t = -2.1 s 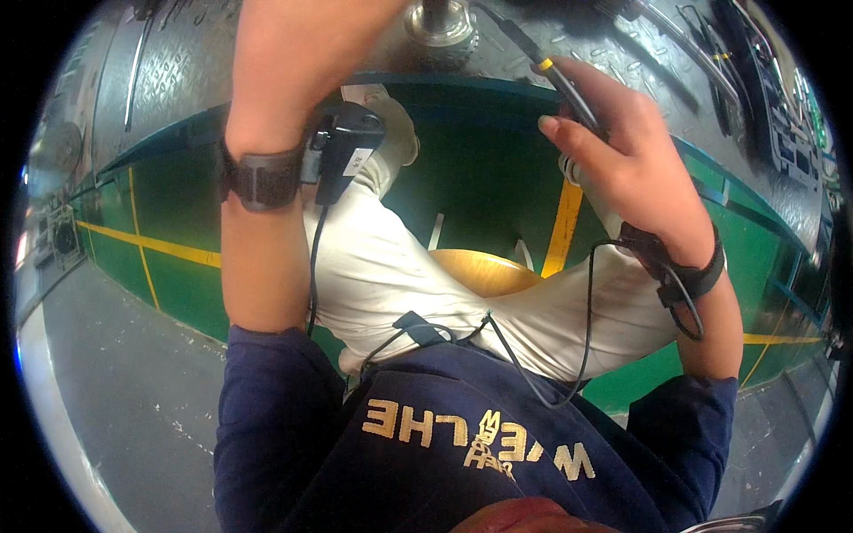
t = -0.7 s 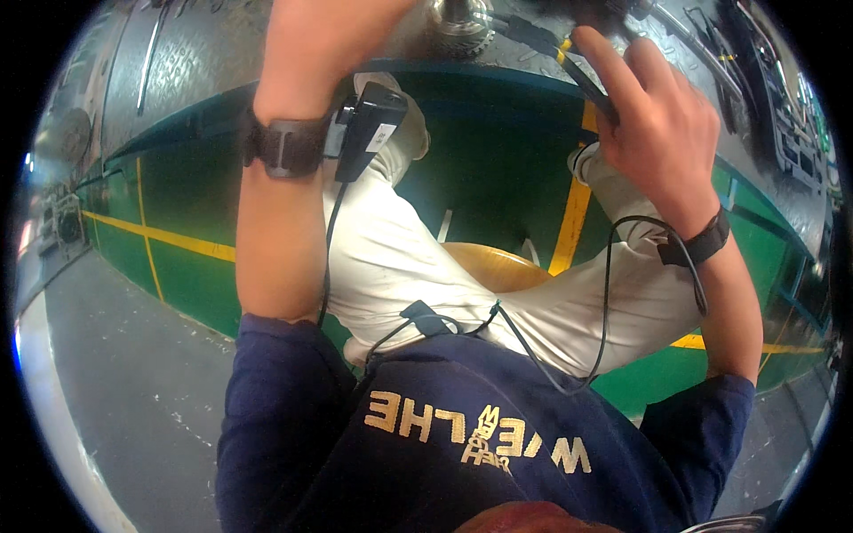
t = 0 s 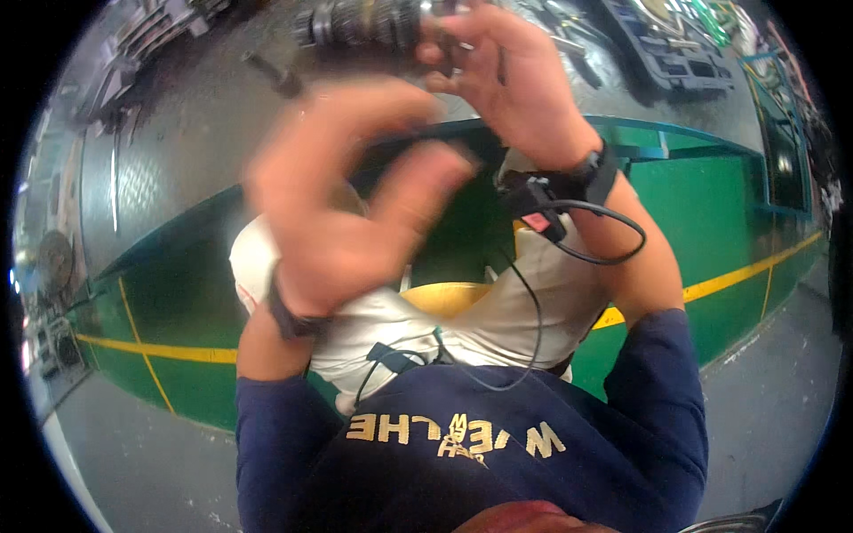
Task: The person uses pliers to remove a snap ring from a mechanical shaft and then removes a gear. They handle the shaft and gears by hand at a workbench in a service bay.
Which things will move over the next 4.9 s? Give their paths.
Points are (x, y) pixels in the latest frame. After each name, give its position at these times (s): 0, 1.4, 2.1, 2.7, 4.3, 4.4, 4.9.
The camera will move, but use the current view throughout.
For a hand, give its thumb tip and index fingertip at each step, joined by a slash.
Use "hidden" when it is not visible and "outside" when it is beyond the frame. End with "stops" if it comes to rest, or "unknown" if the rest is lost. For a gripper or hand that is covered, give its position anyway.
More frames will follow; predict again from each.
black snap ring pliers with yellow bands: (450, 47) hidden hidden hidden hidden hidden outside
left hand: (435, 159)/(416, 97) (531, 231)/(496, 174) (540, 247)/(509, 187) (532, 247)/(503, 184) (521, 206)/(494, 153) (528, 209)/(496, 158) (393, 111)/(431, 78)
right hand: (455, 28)/outside (421, 18)/outside outside (417, 4)/outside outside outside outside

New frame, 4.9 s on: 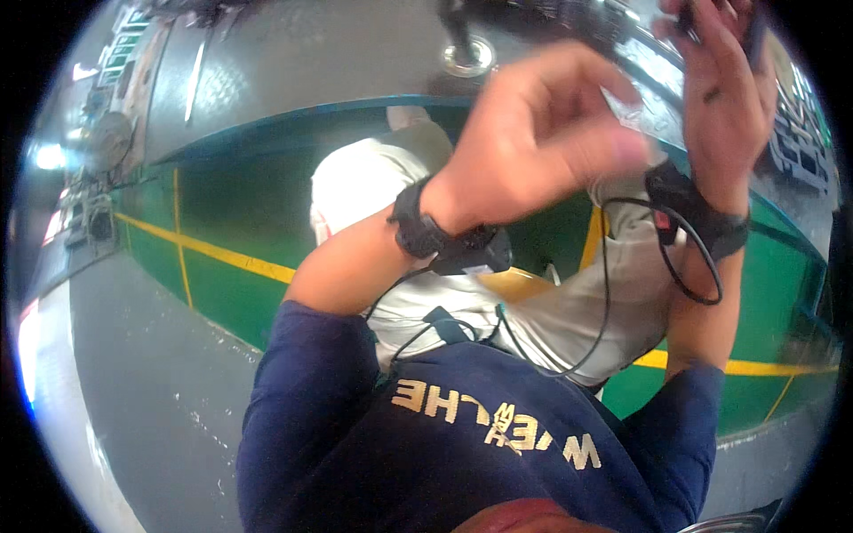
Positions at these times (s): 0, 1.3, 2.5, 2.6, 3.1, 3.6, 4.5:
black snap ring pliers with yellow bands: (720, 16) (496, 98) (523, 104) (580, 83) (490, 192) (479, 217) (560, 141)
left hand: (596, 88)/(616, 71) (184, 0)/outside outside (142, 75)/(293, 66) (543, 517)/(544, 490) (547, 494)/(544, 470) outside

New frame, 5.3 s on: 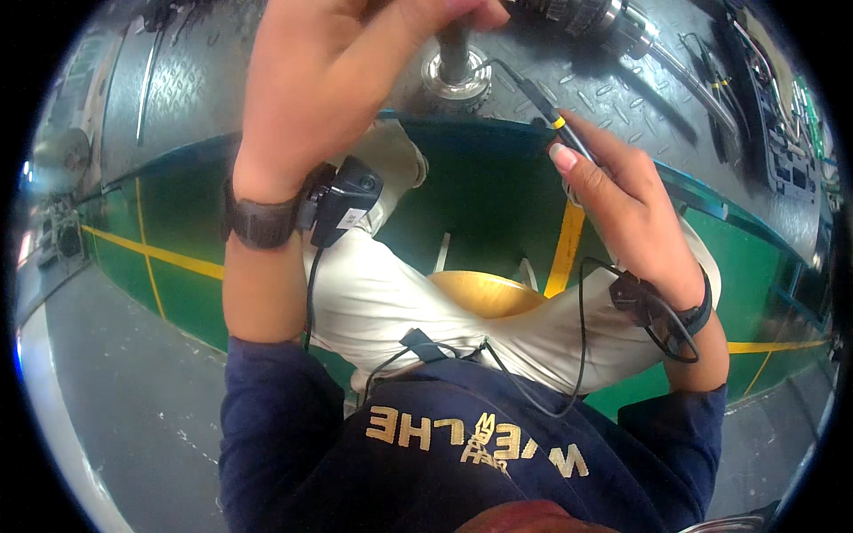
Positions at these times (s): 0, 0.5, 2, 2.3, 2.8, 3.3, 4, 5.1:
black snap ring pliers with yellow bands: (560, 124) (552, 120) (507, 115) (520, 132) (496, 145) (487, 177) (469, 148) (482, 121)
right hand: (563, 156)/(558, 130) (546, 162)/(559, 116) (383, 200)/(429, 139) (385, 213)/(434, 143) (378, 222)/(418, 152) (355, 259)/(411, 182) (355, 237)/(399, 156) (384, 189)/(407, 118)

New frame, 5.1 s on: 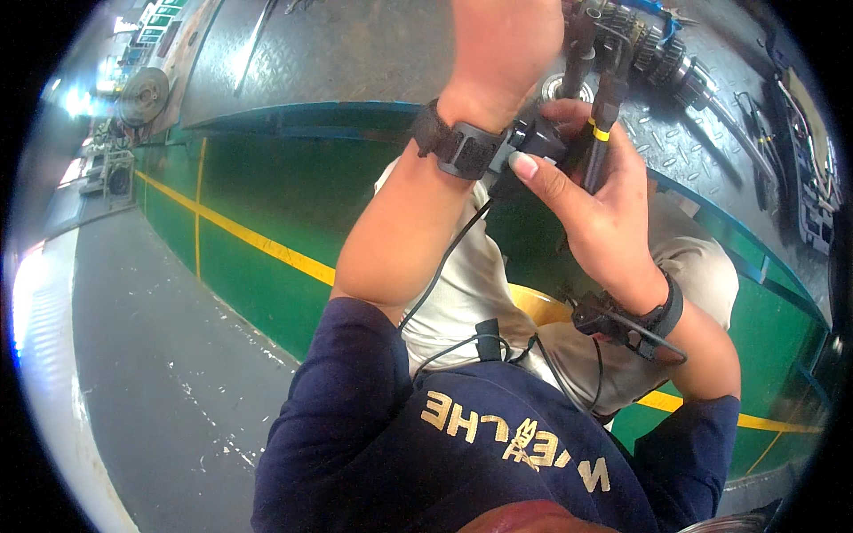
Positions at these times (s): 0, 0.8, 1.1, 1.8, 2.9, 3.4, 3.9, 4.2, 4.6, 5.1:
black snap ring pliers with yellow bands: (600, 132) (649, 170) (639, 164) (639, 147) (639, 149) (633, 150) (630, 156) (622, 153) (625, 151) (621, 159)
short steel shaft with gear and bearing: (574, 69) (582, 83) (588, 86) (597, 108) (593, 112) (597, 117) (600, 122) (595, 116) (602, 120) (595, 114)
left hand: outside (569, 8)/(588, 11) outside/(599, 22) outside/(590, 49) outside/(559, 51) unknown
right hand: (522, 165)/(544, 118) (652, 190)/(636, 160) (637, 175)/(623, 155) (634, 158)/(639, 164) (631, 164)/(638, 146) (628, 165)/(636, 150) (623, 170)/(632, 181) (613, 174)/(627, 173) (633, 173)/(637, 158) (619, 184)/(625, 174)

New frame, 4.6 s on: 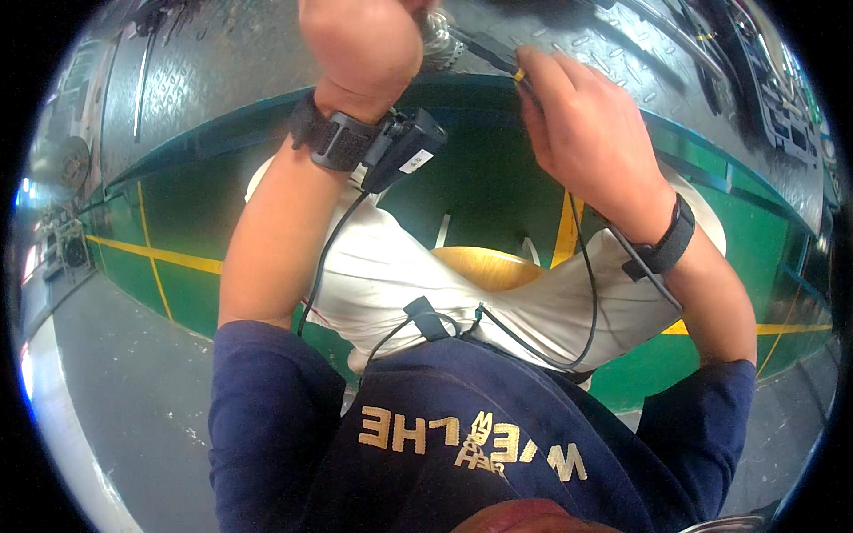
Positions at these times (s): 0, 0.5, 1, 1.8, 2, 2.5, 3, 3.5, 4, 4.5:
black snap ring pliers with yellow bands: (517, 73) (515, 83) (510, 80) (511, 95) (508, 94) (516, 92) (502, 107) (515, 103) (506, 100) (495, 105)
short steel shaft with gear and bearing: (439, 36) (432, 34) (435, 33) (416, 16) (413, 17) (439, 14) (406, 23) (404, 15) (395, 21) (381, 47)
right hand: (534, 96)/(535, 77) (518, 113)/(524, 100) (510, 106)/(525, 94) (503, 136)/(480, 130) (505, 130)/(470, 129) (501, 130)/(476, 126) (494, 141)/(467, 137) (513, 137)/(475, 124) (517, 145)/(473, 112) (514, 154)/(491, 76)

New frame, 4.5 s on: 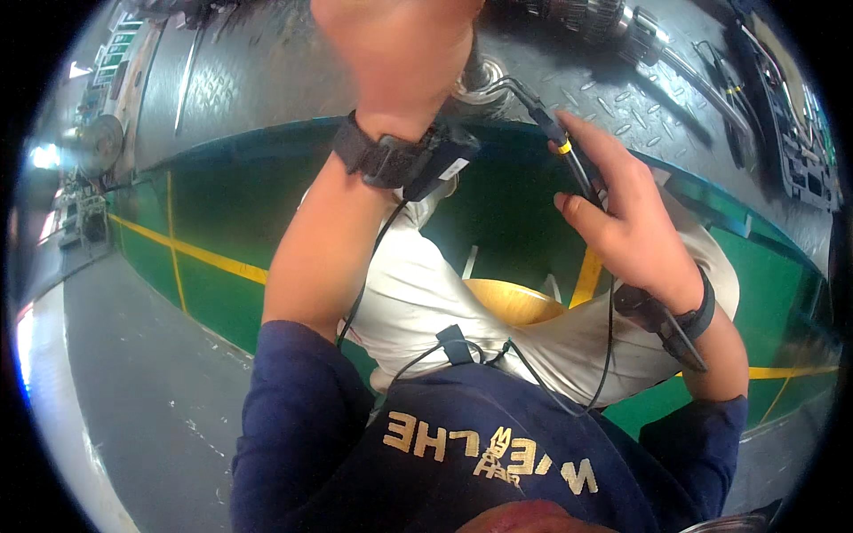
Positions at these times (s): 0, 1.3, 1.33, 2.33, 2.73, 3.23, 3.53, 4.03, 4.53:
black snap ring pliers with yellow bands: (564, 147) (555, 133) (556, 130) (554, 131) (562, 135) (573, 127) (561, 121) (555, 122) (556, 114)
short steel shaft with gear and bearing: (477, 69) (484, 80) (481, 80) (481, 74) (488, 74) (489, 71) (484, 70) (491, 69) (495, 73)
left hand: outside outside/(496, 29) outside/(495, 30) outside/(471, 17) outside/(487, 13) outside/(509, 15) outside/(494, 15) outside/(498, 5) outside/(492, 9)
right hand: (575, 198)/(564, 116) (562, 183)/(550, 140) (564, 181)/(549, 141) (558, 180)/(531, 154) (567, 178)/(542, 154) (580, 176)/(587, 120) (572, 172)/(575, 111) (569, 174)/(572, 117) (571, 162)/(549, 140)

